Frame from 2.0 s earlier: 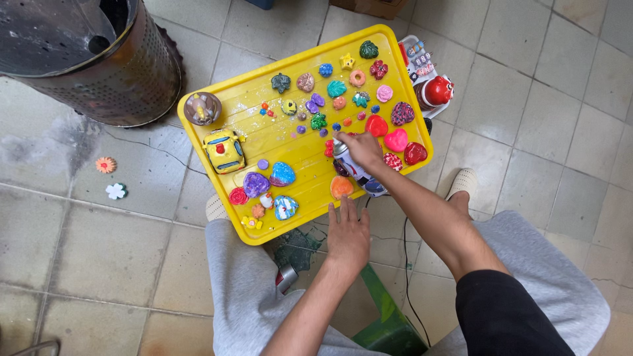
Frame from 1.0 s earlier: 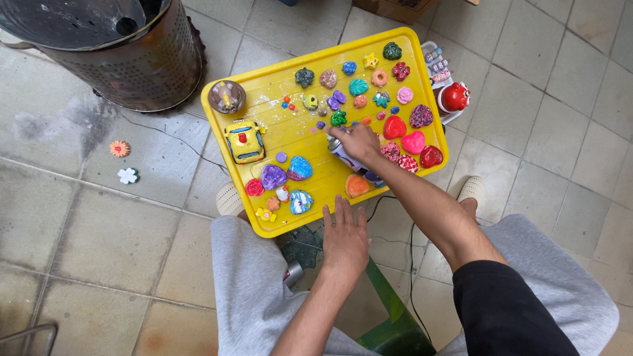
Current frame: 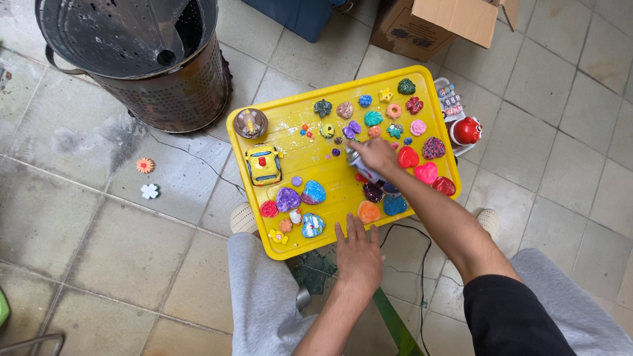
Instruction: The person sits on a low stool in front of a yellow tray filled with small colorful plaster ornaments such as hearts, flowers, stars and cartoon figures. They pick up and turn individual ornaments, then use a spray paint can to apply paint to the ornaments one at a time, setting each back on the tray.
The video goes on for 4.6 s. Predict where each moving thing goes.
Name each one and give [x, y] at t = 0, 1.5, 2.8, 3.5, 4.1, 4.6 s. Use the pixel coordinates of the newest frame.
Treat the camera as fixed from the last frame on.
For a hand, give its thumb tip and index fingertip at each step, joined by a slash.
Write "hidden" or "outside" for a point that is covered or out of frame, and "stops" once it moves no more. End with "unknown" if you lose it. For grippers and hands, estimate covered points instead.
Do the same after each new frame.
spray paint can: [370, 170] [382, 175] [403, 165] [408, 153] [402, 149] [396, 142]
left hand: [379, 260]/[370, 226] [360, 226]/[339, 193] [367, 215]/[345, 188] [371, 222]/[350, 192] stops
right hand: [346, 143]/[363, 157] [358, 149]/[375, 162] [382, 133]/[400, 150] [382, 124]/[400, 141] [380, 114]/[396, 129] [374, 108]/[390, 124]

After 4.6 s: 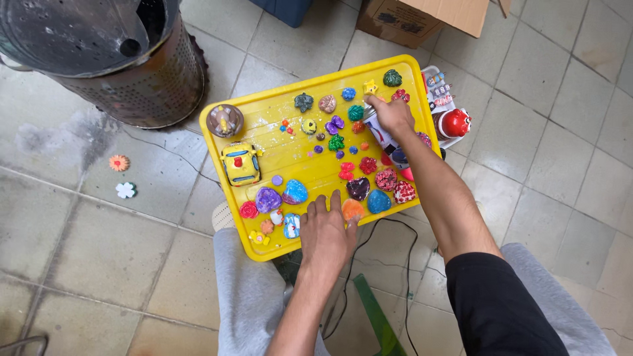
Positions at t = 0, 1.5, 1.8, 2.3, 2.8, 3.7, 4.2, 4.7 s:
spray paint can: [384, 135] [371, 130] [369, 133] [368, 131] [347, 124] [353, 142] [354, 144] [363, 146]
left hand: [355, 222]/[334, 192] [358, 226]/[336, 196] [359, 226]/[336, 195] [358, 225]/[336, 195] [362, 226]/[339, 196] [367, 227]/[342, 197] stops
right hand: [361, 100]/[378, 116] [346, 96]/[361, 115] [341, 103]/[361, 120] [339, 98]/[359, 115] [314, 96]/[336, 113] [324, 117]/[347, 129] [324, 126]/[349, 136] [332, 126]/[352, 135]

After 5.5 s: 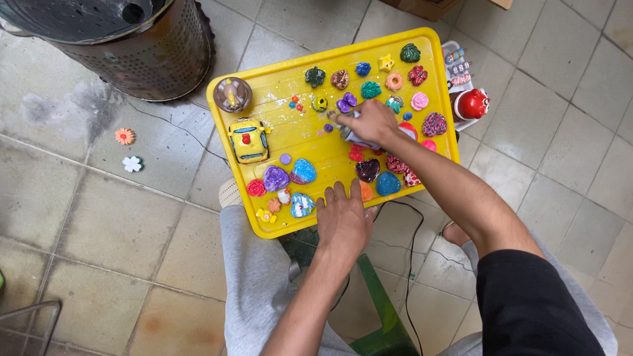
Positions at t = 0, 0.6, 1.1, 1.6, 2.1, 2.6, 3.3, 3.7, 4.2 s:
spray paint can: [366, 138] [340, 130] [418, 140] [416, 150] [418, 139] [389, 117] [437, 104] [438, 133] [451, 174]
left hand: [373, 212]/[353, 180] [373, 214]/[352, 182] [364, 216]/[346, 184] [364, 215]/[346, 184] [358, 229]/[343, 194] [363, 227]/[345, 195] stops
right hand: [334, 115]/[357, 124] [308, 107]/[333, 116] [401, 100]/[413, 115] [402, 112]/[414, 128] [396, 106]/[410, 111] [371, 80]/[383, 94] [421, 62]/[443, 75] [418, 102]/[438, 112] [433, 139]/[441, 152]

